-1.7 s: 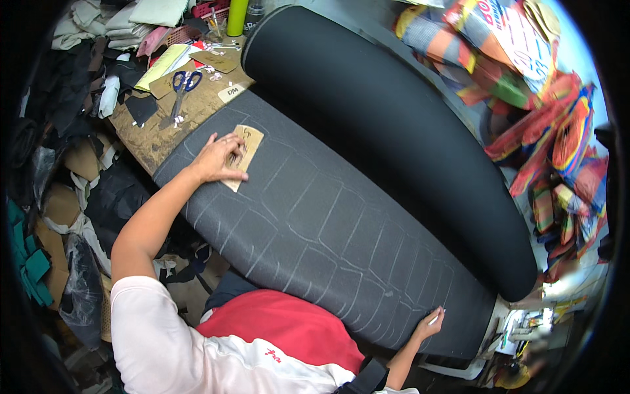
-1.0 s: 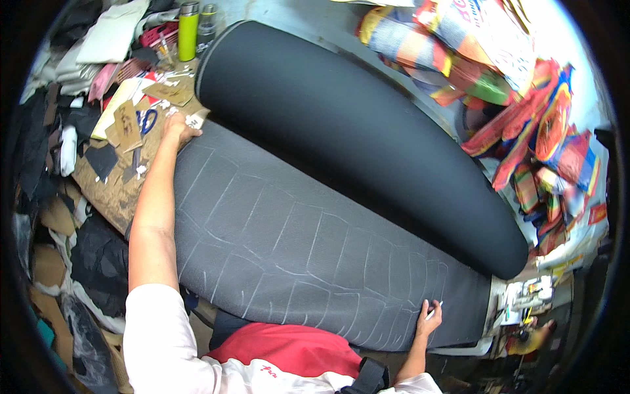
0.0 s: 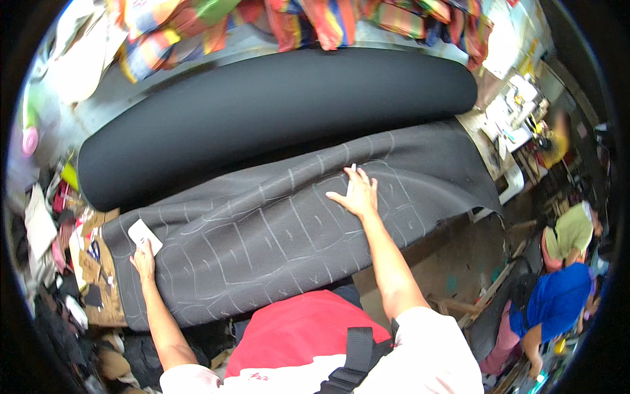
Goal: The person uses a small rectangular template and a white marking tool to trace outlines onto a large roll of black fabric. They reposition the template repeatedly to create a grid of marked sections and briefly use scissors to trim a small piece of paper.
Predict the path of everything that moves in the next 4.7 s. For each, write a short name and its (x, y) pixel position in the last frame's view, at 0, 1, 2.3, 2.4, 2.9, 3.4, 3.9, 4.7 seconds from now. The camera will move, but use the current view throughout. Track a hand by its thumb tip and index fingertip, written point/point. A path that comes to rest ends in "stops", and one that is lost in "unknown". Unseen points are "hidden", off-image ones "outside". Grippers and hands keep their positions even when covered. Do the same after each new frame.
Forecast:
small rounded rectangular cardboard template: (145, 237) (149, 111) (140, 153) (156, 182) (115, 158) (132, 133) (133, 129) (184, 203)
white marking pencil: (352, 175) (366, 69) (357, 121) (330, 179) (332, 114) (348, 121) (339, 117) (413, 215)
large roll of black fabric: (281, 123) (276, 116) (272, 109) (275, 104) (275, 104) (275, 107) (274, 100) (281, 105)
left hand: (147, 240)/(146, 242) (147, 118)/(146, 118) (140, 159)/(141, 156) (153, 187)/(161, 188) (114, 168)/(117, 161) (132, 141)/(130, 139) (135, 135)/(134, 134) (183, 210)/(184, 211)
right hand: (329, 196)/(348, 168) (336, 80)/(362, 68) (330, 119)/(345, 128) (310, 190)/(326, 170) (305, 120)/(325, 101) (345, 96)/(339, 122) (332, 94)/(333, 116) (398, 215)/(415, 204)

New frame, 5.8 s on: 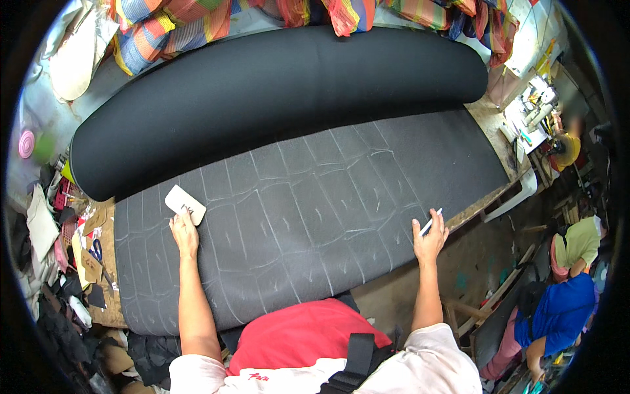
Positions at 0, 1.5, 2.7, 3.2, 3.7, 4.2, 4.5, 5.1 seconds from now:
small rounded rectangular cardboard template: (185, 205) (177, 237) (233, 223) (414, 210) (422, 207) (432, 211) stops
white marking pencil: (430, 223) (422, 236) (407, 212) (430, 175) (433, 192) (437, 195) (447, 210) (443, 172)
large roll of black fabric: (276, 98) (319, 108) stops
left hand: (184, 210)/(189, 211) (182, 239)/(178, 242) (219, 230)/(226, 236) (422, 218)/(415, 218) (435, 234)/(412, 209) (426, 238)/(423, 229) (420, 234)/(417, 227) (448, 234)/(440, 218)
right hand: (415, 221)/(433, 210) (407, 241)/(418, 226) (406, 250)/(403, 219) (422, 185)/(418, 175) (428, 202)/(421, 196) (431, 202)/(427, 200) (445, 221)/(438, 207) (438, 178)/(429, 175)

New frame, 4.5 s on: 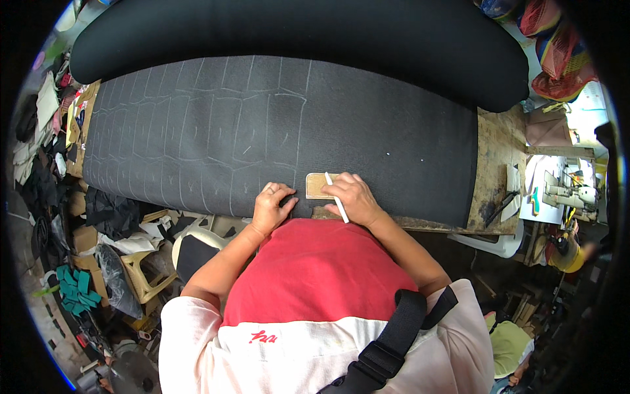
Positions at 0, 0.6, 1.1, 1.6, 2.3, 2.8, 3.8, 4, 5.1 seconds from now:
small rounded rectangular cardboard template: (323, 186) (325, 189) (320, 195) (321, 189) (330, 155) (321, 159) (327, 153) (327, 137) (330, 130)
white marking pencil: (337, 197) (367, 155) (321, 178) (326, 173) (385, 166) (342, 157) (358, 172) (352, 131) (360, 148)
left hand: (295, 200)/(292, 191) (322, 221)/(329, 200) (324, 222)/(327, 200) (325, 216)/(326, 197) (330, 177)/(339, 161) (329, 186)/(335, 172) (331, 180)/(336, 160) (335, 164)/(338, 145) (336, 158)/(340, 136)
right hand: (328, 207)/(326, 187) (351, 158)/(348, 148) (308, 185)/(306, 182) (318, 173)/(318, 173) (374, 160)/(370, 159) (329, 155)/(330, 153) (349, 169)/(349, 166) (342, 132)/(342, 129) (349, 145)/(352, 146)

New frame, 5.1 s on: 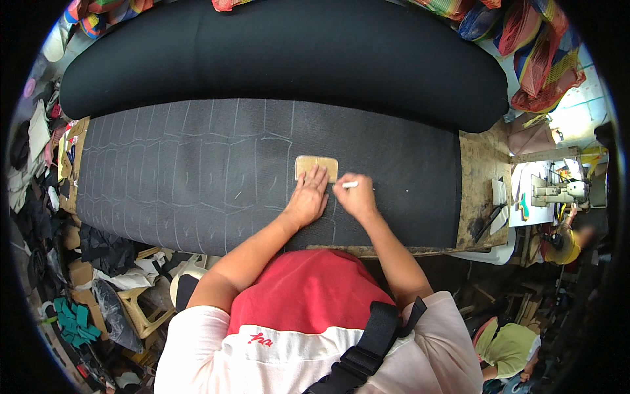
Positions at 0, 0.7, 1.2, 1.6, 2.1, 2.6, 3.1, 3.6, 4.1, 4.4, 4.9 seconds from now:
small rounded rectangular cardboard template: (317, 168) (311, 155) (316, 150) (314, 140) (290, 141) (181, 185) (180, 190) (178, 200) (178, 202) (254, 170) (314, 141)
white marking pencil: (346, 185) (307, 133) (340, 162) (373, 185) (345, 222) (337, 207) (333, 185) (347, 157) (366, 60) (386, 80) (392, 174)
large roll of black fabric: (285, 57) (285, 57) (285, 57) (285, 57) (285, 57) (285, 57) (295, 66) (293, 61) (292, 56) (299, 79) (299, 79)
left hand: (324, 196)/(326, 174) (326, 178)/(326, 158) (324, 178)/(326, 157) (313, 155)/(315, 142) (301, 163)/(294, 143) (215, 192)/(182, 183) (212, 199)/(181, 188) (211, 210)/(179, 200) (211, 213)/(179, 202) (274, 196)/(257, 173) (308, 141)/(304, 126)
right hand: (336, 183)/(339, 184) (300, 138)/(299, 136) (334, 155)/(337, 157) (364, 180)/(361, 181) (338, 222)/(337, 215) (333, 208)/(330, 202) (325, 193)/(328, 179) (326, 166)/(336, 147) (344, 76)/(358, 45) (361, 81)/(378, 60) (384, 167)/(382, 162)

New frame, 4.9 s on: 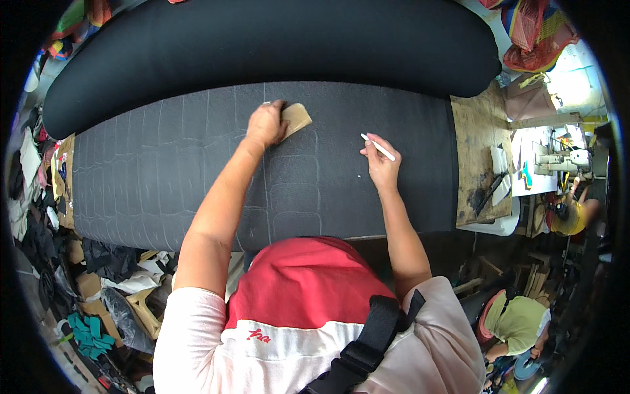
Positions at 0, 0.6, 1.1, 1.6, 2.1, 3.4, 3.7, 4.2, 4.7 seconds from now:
small rounded rectangular cardboard template: (292, 120) (349, 182) (347, 217) (343, 225) (344, 225) (342, 225) (344, 215) (345, 208) (341, 196)
white marking pencil: (378, 147) (381, 176) (371, 210) (368, 214) (372, 213) (368, 241) (365, 205) (379, 202) (371, 180)
large roll of black fabric: (271, 42) (271, 42) (271, 42) (271, 42) (271, 42) (271, 42) (295, 71) (300, 59) (300, 59)
left hand: (285, 121)/(281, 106) (291, 190)/(274, 165) (282, 200)/(272, 179) (326, 240)/(334, 222) (337, 242)/(342, 232) (334, 240)/(337, 234) (336, 231)/(337, 221) (316, 205)/(312, 196) (341, 215)/(350, 205)
right hand: (367, 140)/(366, 134) (361, 186)/(366, 165) (359, 217)/(362, 203) (355, 226)/(357, 212) (363, 214)/(362, 201) (358, 238)/(361, 237) (358, 214)/(356, 197) (361, 208)/(366, 199) (361, 177)/(359, 170)

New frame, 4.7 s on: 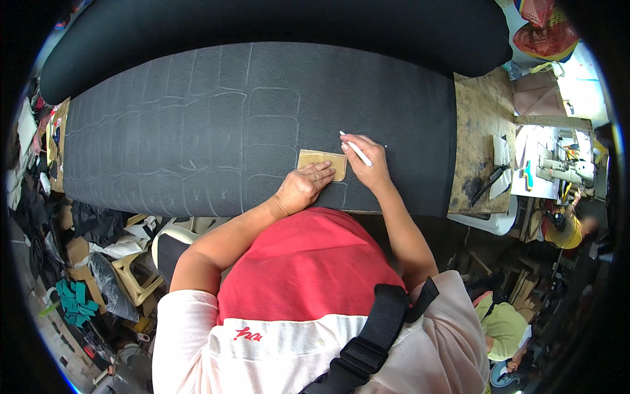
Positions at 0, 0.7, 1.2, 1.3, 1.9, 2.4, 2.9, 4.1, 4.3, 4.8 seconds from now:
small rounded rectangular cardboard template: (323, 164) (323, 165) (322, 133) (322, 135) (320, 137) (324, 136) (321, 108) (368, 135) (377, 187) (365, 197)
white marking pencil: (356, 150) (364, 158) (371, 154) (368, 137) (337, 122) (349, 157) (338, 89) (401, 149) (407, 180) (388, 196)
left hand: (322, 185)/(332, 176) (323, 183)/(331, 177) (323, 151)/(330, 144) (325, 151)/(332, 146) (325, 155)/(332, 149) (326, 152)/(333, 146) (326, 126)/(332, 120) (373, 145)/(363, 140) (355, 186)/(358, 155) (369, 216)/(355, 234)
right hand: (346, 146)/(344, 137) (351, 157)/(353, 156) (358, 149)/(357, 149) (354, 134)/(354, 134) (326, 121)/(327, 120) (339, 157)/(341, 159) (325, 87)/(326, 86) (379, 145)/(389, 133) (388, 184)/(393, 172) (379, 197)/(383, 183)

